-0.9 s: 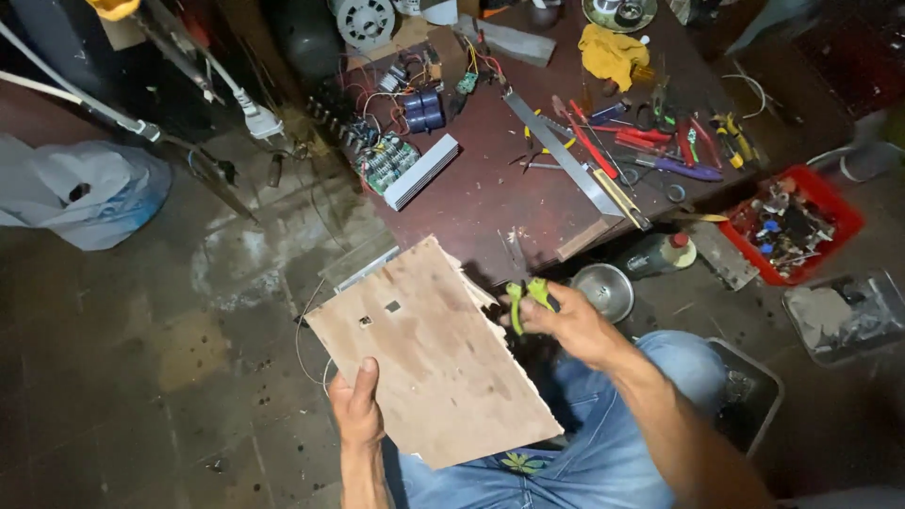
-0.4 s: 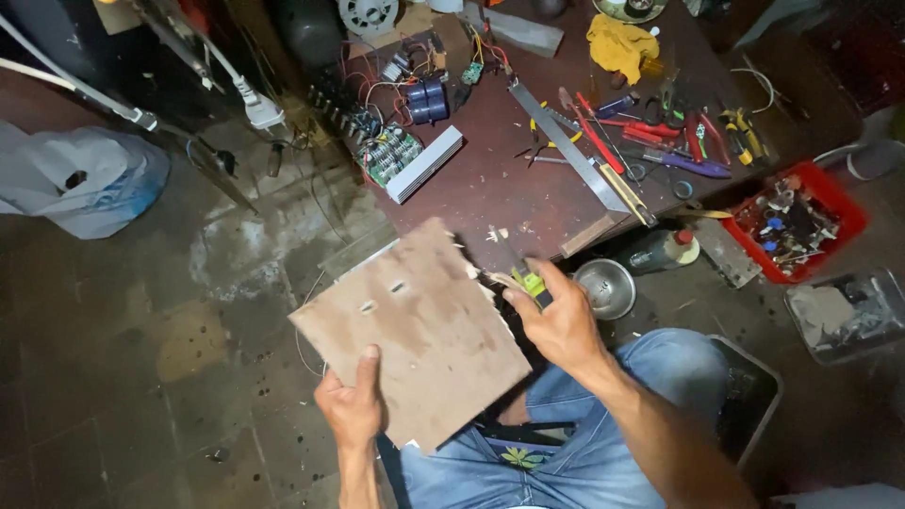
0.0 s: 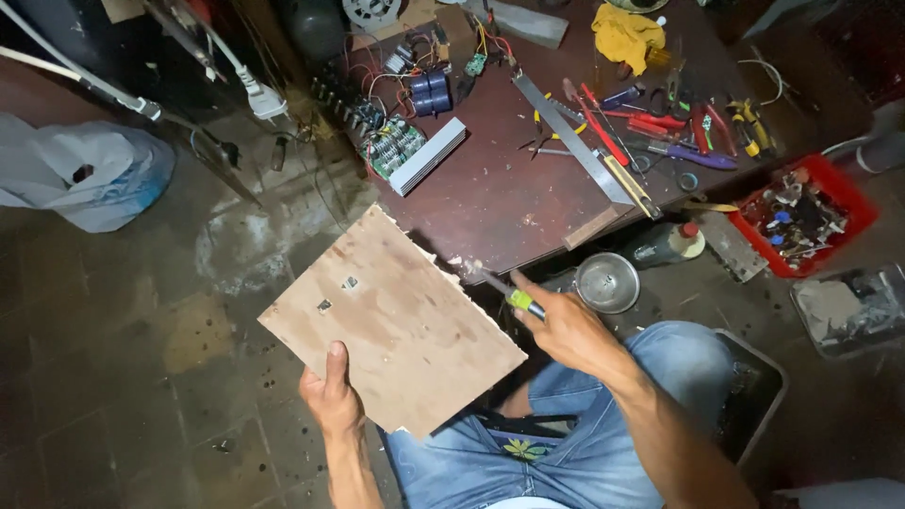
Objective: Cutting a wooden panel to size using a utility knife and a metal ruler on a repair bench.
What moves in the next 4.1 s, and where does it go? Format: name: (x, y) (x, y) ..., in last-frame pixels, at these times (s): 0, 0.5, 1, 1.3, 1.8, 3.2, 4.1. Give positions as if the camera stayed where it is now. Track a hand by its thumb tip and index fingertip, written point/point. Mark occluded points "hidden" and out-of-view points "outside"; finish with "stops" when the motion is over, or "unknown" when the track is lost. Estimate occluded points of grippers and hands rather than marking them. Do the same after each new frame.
plywood panel with two small holes: (392, 324) (406, 323) (410, 329) (417, 333) (428, 340) (413, 340) (438, 364)
green-handled scissors: (516, 297) (523, 325) (527, 334) (528, 335) (534, 341) (518, 324) (512, 340)
left hand: (335, 345)/(322, 326) (351, 340)/(350, 368) (354, 344)/(343, 383) (361, 347)/(346, 390) (370, 357)/(360, 334) (362, 361)/(363, 367) (373, 369)/(370, 344)
right hand: (521, 314)/(513, 273) (519, 345)/(509, 301) (521, 352)/(512, 308) (522, 354)/(514, 312) (527, 358)/(521, 323) (506, 337)/(505, 281) (508, 343)/(512, 356)

